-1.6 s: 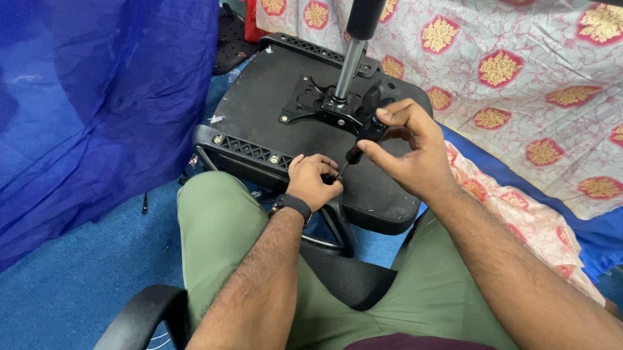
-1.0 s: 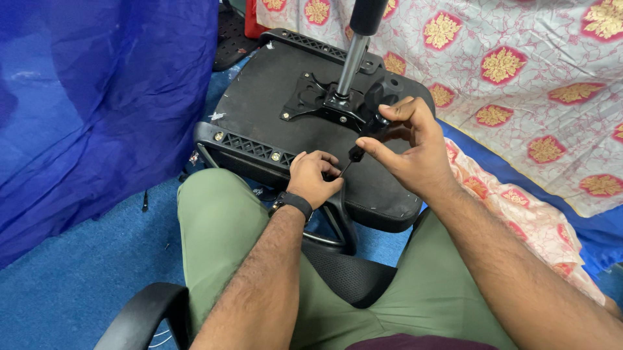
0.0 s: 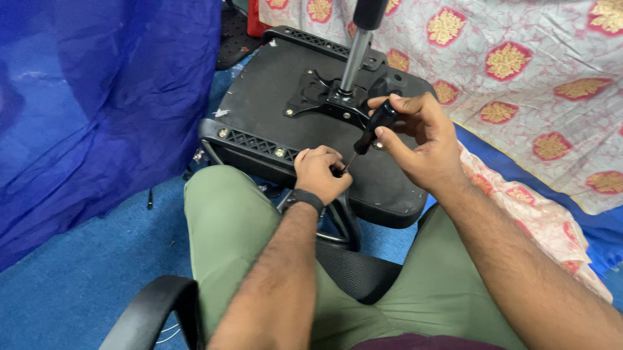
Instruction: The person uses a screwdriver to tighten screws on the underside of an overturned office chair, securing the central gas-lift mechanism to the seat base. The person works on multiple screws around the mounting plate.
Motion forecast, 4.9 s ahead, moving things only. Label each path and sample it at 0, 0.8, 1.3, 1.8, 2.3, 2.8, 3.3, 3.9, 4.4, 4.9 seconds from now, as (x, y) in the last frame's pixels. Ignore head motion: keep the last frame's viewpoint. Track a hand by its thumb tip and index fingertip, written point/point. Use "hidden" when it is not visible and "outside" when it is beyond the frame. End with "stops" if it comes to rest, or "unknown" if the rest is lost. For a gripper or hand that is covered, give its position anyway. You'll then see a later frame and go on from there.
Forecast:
black-handled screwdriver: (372, 131) (372, 132) (371, 128) (378, 131) (380, 134) (388, 134) (373, 134) stops
left hand: (347, 177)/(341, 173) (333, 176)/(327, 164) (346, 178)/(345, 171) (349, 178)/(343, 173) (347, 173)/(348, 166) (350, 176)/(345, 171) (346, 175)/(343, 171) stops
right hand: (378, 134)/(393, 110) (374, 136)/(398, 107) (371, 135)/(385, 97) (377, 135)/(399, 104) (382, 142)/(407, 112) (382, 133)/(418, 105) (373, 143)/(396, 115) stops

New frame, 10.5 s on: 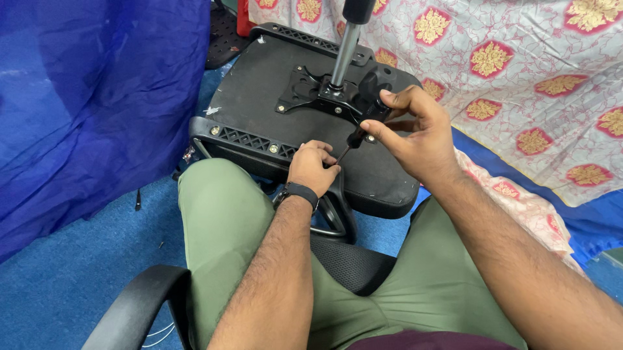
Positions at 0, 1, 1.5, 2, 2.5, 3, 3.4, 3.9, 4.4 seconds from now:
black-handled screwdriver: (366, 125) (366, 126) (359, 125) (357, 126) (360, 125) (360, 125) (364, 124) (382, 118) (377, 121)
right hand: (366, 125)/(383, 106) (369, 125)/(387, 103) (366, 130)/(375, 99) (353, 130)/(372, 111) (362, 131)/(375, 104) (361, 131)/(376, 107) (363, 133)/(382, 102) (387, 122)/(412, 87) (381, 127)/(398, 90)

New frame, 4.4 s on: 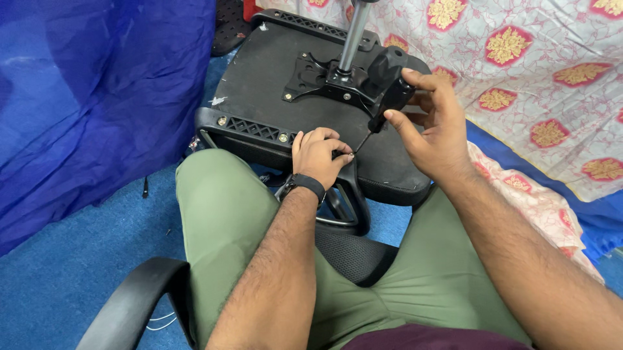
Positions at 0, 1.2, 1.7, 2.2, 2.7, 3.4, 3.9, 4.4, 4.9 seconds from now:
black-handled screwdriver: (385, 111) (378, 113) (377, 112) (372, 111) (369, 112) (378, 116) (377, 114) (377, 115) (368, 112)
right hand: (389, 118)/(408, 79) (377, 116)/(399, 84) (378, 113)/(397, 88) (382, 112)/(395, 84) (370, 120)/(386, 85) (368, 123)/(396, 90) (370, 115)/(397, 89) (371, 114)/(399, 89) (374, 122)/(386, 82)

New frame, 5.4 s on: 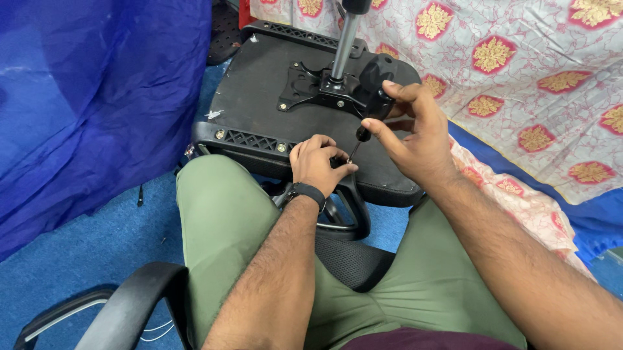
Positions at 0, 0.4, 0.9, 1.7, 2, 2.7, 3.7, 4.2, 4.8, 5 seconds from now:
black-handled screwdriver: (372, 118) (374, 114) (374, 113) (380, 117) (379, 121) (381, 117) (386, 122) (380, 120) stops
right hand: (366, 124)/(388, 90) (372, 118)/(396, 89) (376, 118)/(397, 83) (384, 122)/(408, 90) (378, 126)/(406, 96) (382, 117)/(406, 92) (382, 123)/(416, 95) (374, 121)/(410, 94) (373, 128)/(396, 97) (371, 122)/(400, 91)

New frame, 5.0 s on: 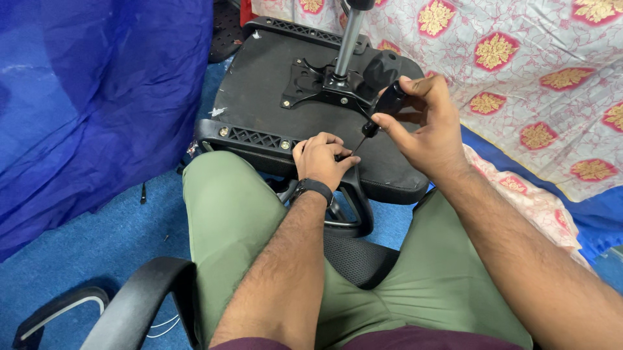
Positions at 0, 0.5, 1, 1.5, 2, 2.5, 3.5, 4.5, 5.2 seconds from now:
right hand: (375, 118)/(404, 87) (371, 118)/(397, 89) (372, 116)/(398, 91) (373, 118)/(405, 91) (374, 116)/(400, 89) (376, 121)/(400, 91) (365, 127)/(385, 95) (377, 120)/(399, 93) (378, 118)/(400, 94)

